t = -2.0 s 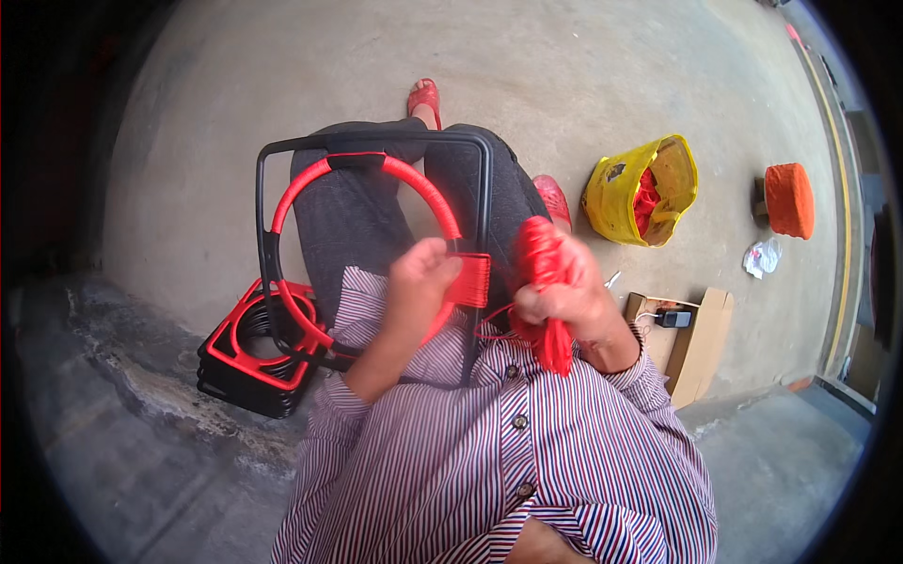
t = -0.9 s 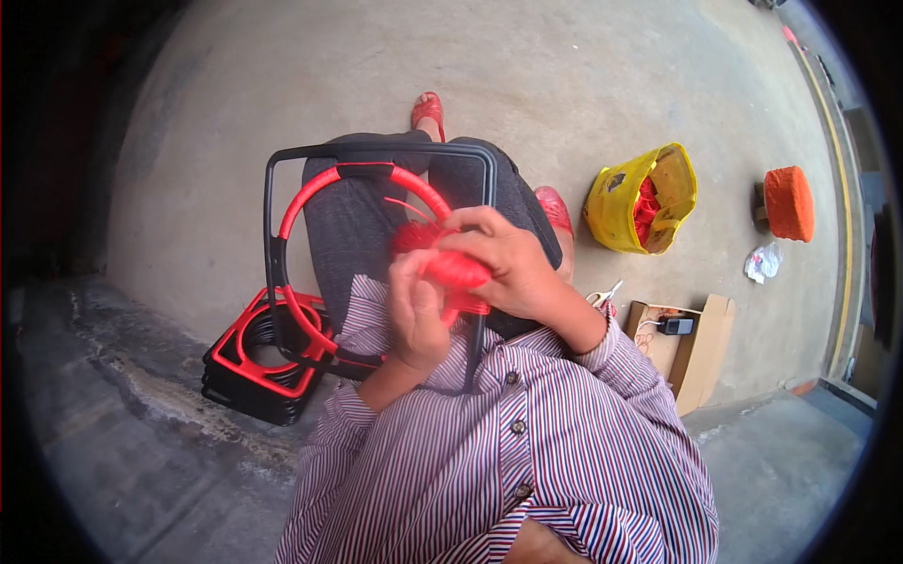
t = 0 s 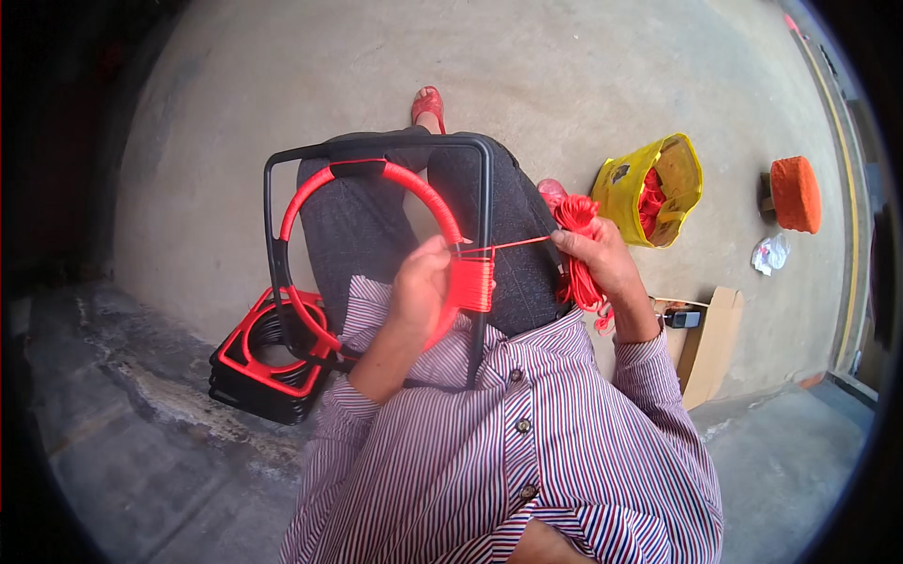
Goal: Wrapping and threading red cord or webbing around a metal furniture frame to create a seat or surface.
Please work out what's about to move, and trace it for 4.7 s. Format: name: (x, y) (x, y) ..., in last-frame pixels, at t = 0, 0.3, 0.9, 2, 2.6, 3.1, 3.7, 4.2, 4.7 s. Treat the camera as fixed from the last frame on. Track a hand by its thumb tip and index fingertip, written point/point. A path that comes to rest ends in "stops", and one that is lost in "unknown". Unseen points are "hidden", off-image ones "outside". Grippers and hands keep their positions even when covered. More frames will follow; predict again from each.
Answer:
bundle of red cord: (578, 254) (578, 281) (461, 231) (668, 268) (527, 279) (588, 257) (562, 296) (454, 267) (528, 254)
left hand: (446, 258)/(469, 242) (441, 262)/(464, 243) (426, 255)/(419, 212) (441, 250)/(454, 229) (460, 266)/(465, 248) (456, 262)/(459, 244) (414, 231)/(467, 224) (410, 248)/(410, 225) (427, 255)/(421, 224)
right hand: (553, 241)/(561, 248) (557, 270)/(568, 276) (493, 250)/(481, 211) (687, 228)/(657, 221) (497, 274)/(494, 256) (571, 253)/(575, 230) (568, 320)/(555, 287) (484, 258)/(490, 175) (533, 276)/(534, 250)

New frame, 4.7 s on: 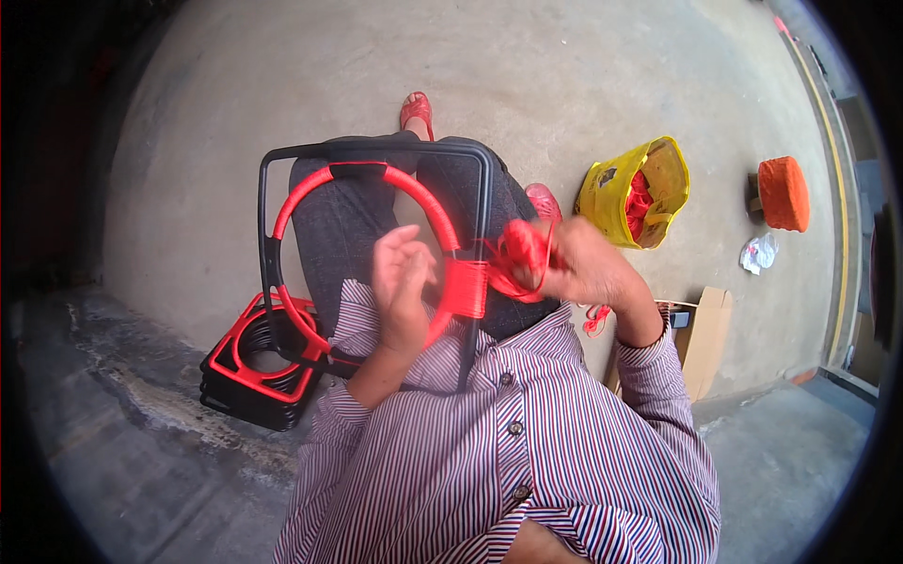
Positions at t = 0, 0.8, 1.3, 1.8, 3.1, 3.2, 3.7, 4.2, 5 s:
bundle of red cord: (521, 257) (557, 267) (574, 293) (463, 232) (549, 245) (598, 241) (526, 269) (518, 311) (454, 228)
left hand: (421, 258)/(415, 228) (433, 268)/(459, 237) (438, 265)/(460, 242) (406, 253)/(411, 214) (444, 255)/(452, 226) (443, 254)/(451, 225) (455, 264)/(457, 247) (477, 262)/(450, 227) (411, 250)/(424, 232)
right hand: (527, 278)/(527, 252) (532, 253)/(532, 256) (556, 282)/(563, 282) (485, 250)/(480, 213) (572, 268)/(545, 220) (653, 284)/(626, 228) (509, 268)/(507, 249) (497, 337)/(489, 320) (496, 246)/(494, 204)

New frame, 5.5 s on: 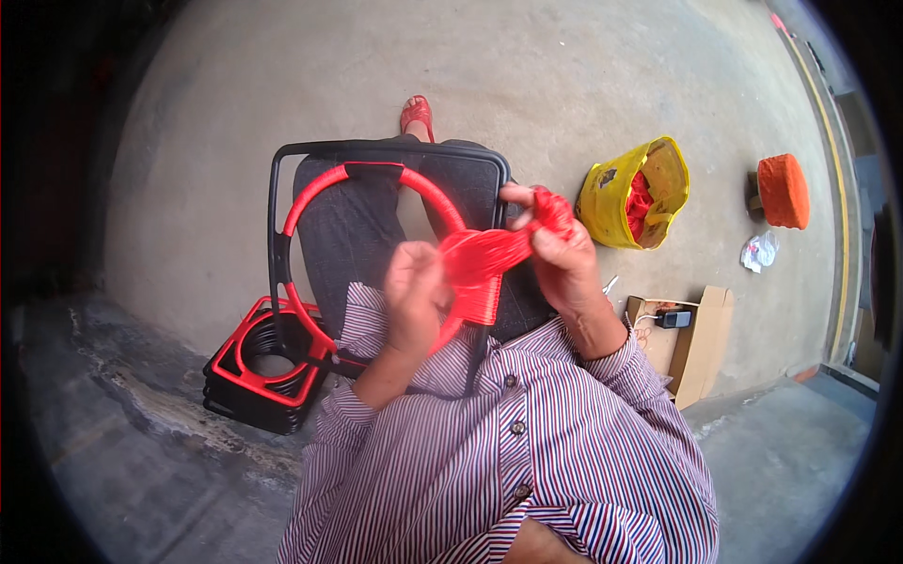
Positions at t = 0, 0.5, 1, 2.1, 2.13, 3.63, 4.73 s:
bundle of red cord: (501, 245) (542, 280) (535, 263) (523, 269) (524, 272) (440, 225) (685, 251)
left hand: (428, 255)/(437, 248) (448, 269)/(471, 243) (442, 255)/(469, 247) (453, 272)/(477, 256) (452, 272)/(476, 257) (437, 272)/(434, 229) (449, 262)/(463, 246)
right hand: (540, 233)/(523, 199) (514, 281)/(503, 275) (517, 247)/(513, 239) (499, 250)/(502, 260) (499, 254)/(503, 263) (504, 230)/(515, 198) (702, 233)/(691, 218)

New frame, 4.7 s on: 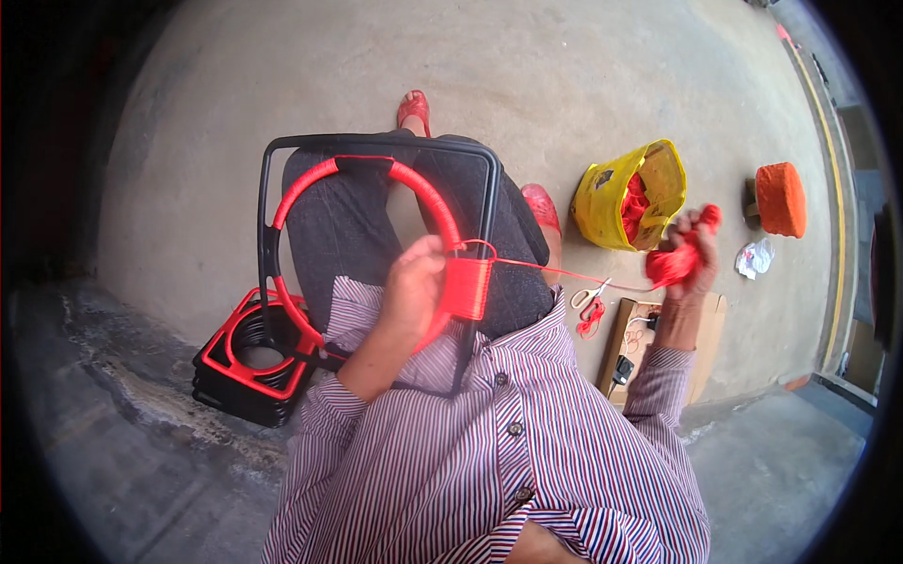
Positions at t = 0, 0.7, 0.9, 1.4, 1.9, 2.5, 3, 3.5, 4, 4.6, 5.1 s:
bundle of red cord: (680, 254) (509, 325) (529, 349) (504, 261) (453, 251) (633, 231) (561, 260) (548, 263) (543, 271) (634, 266) (449, 237)
left hand: (441, 259)/(455, 242) (479, 269)/(446, 225) (450, 253)/(437, 225) (430, 237)/(450, 227) (429, 268)/(436, 245) (428, 238)/(452, 227) (440, 265)/(466, 247) (443, 257)/(466, 250) (446, 260)/(465, 247) (441, 243)/(457, 243) (430, 261)/(426, 218)
right hand: (697, 236)/(687, 221) (502, 355)/(489, 336) (533, 370)/(507, 342) (504, 262)/(497, 222) (461, 270)/(446, 234) (643, 202)/(618, 195) (547, 238)/(541, 244) (538, 236)/(540, 237) (526, 249)/(530, 258) (642, 238)/(635, 234) (472, 229)/(474, 194)

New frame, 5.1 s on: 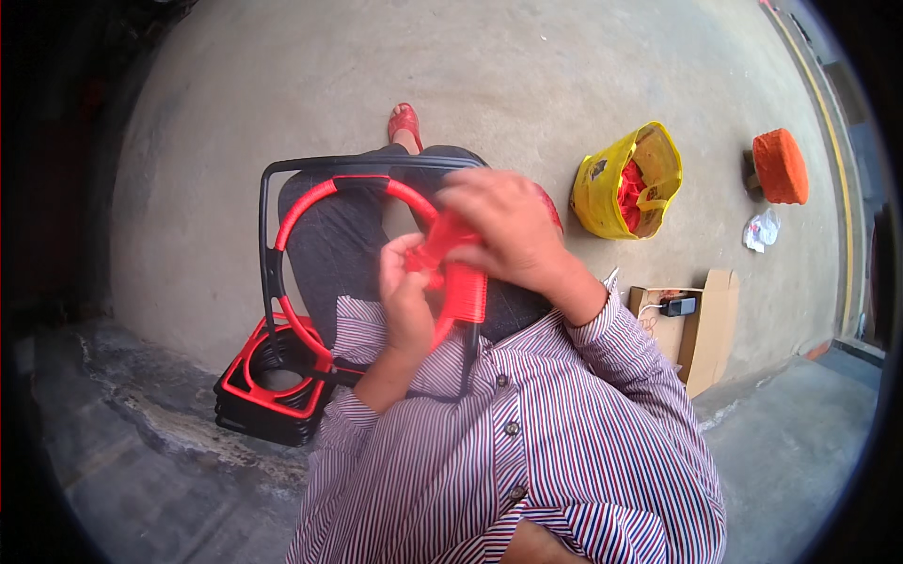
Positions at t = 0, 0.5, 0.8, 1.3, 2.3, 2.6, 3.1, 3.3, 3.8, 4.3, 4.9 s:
bundle of red cord: (442, 247) (420, 243) (552, 256) (532, 271) (659, 254) (508, 286) (432, 268) (461, 238) (646, 238) (535, 269) (544, 268)
left hand: (427, 272)/(419, 231) (449, 276)/(457, 244) (441, 264)/(454, 243) (450, 270)/(452, 256) (417, 246)/(454, 240) (424, 248)/(466, 243) (428, 281)/(410, 250) (431, 292)/(415, 252) (412, 241)/(437, 221) (429, 267)/(451, 247) (438, 264)/(450, 253)
right hand: (462, 237)/(458, 203) (478, 272)/(475, 242) (613, 247)/(587, 235) (522, 252)/(520, 231) (676, 245)/(662, 208) (491, 289)/(468, 231) (450, 288)/(430, 236) (471, 255)/(468, 218) (665, 195)/(655, 188) (511, 269)/(511, 264) (520, 252)/(525, 255)

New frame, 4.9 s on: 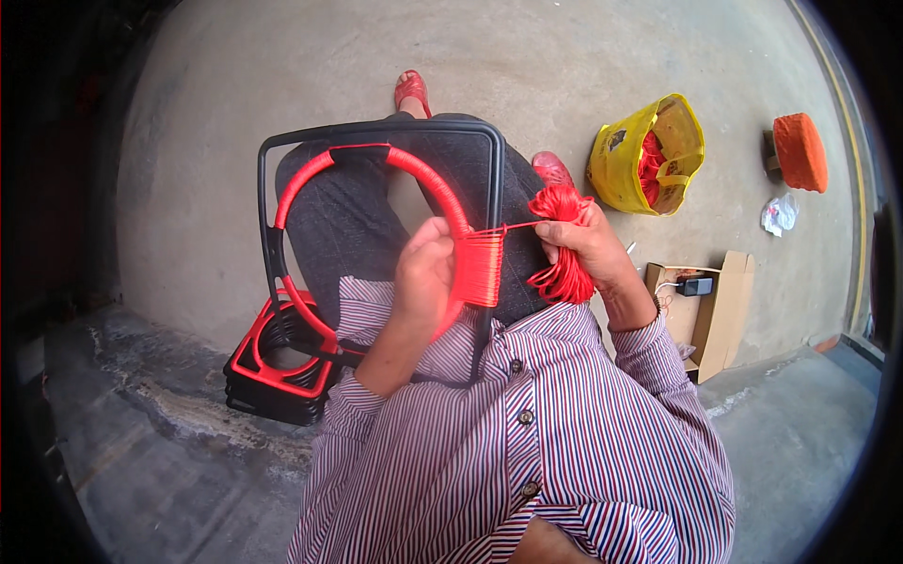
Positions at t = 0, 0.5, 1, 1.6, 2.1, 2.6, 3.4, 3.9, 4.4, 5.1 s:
bundle of red cord: (562, 245) (565, 244) (554, 238) (553, 247) (567, 247) (691, 222) (424, 210) (499, 199) (559, 189) (536, 233)
left hand: (447, 240)/(460, 228) (451, 237)/(461, 227) (459, 238)/(473, 229) (445, 248)/(468, 225) (450, 248)/(474, 225) (450, 241)/(474, 229) (449, 257)/(444, 206) (461, 249)/(468, 215) (456, 235)/(466, 212) (451, 228)/(460, 215)
right hand: (536, 228)/(541, 231) (547, 224)/(547, 224) (554, 201)/(546, 205) (541, 223)/(543, 226) (560, 214)/(552, 219) (709, 193)/(703, 192) (508, 244)/(506, 230) (540, 227)/(533, 199) (604, 162)/(567, 152) (507, 217)/(513, 193)

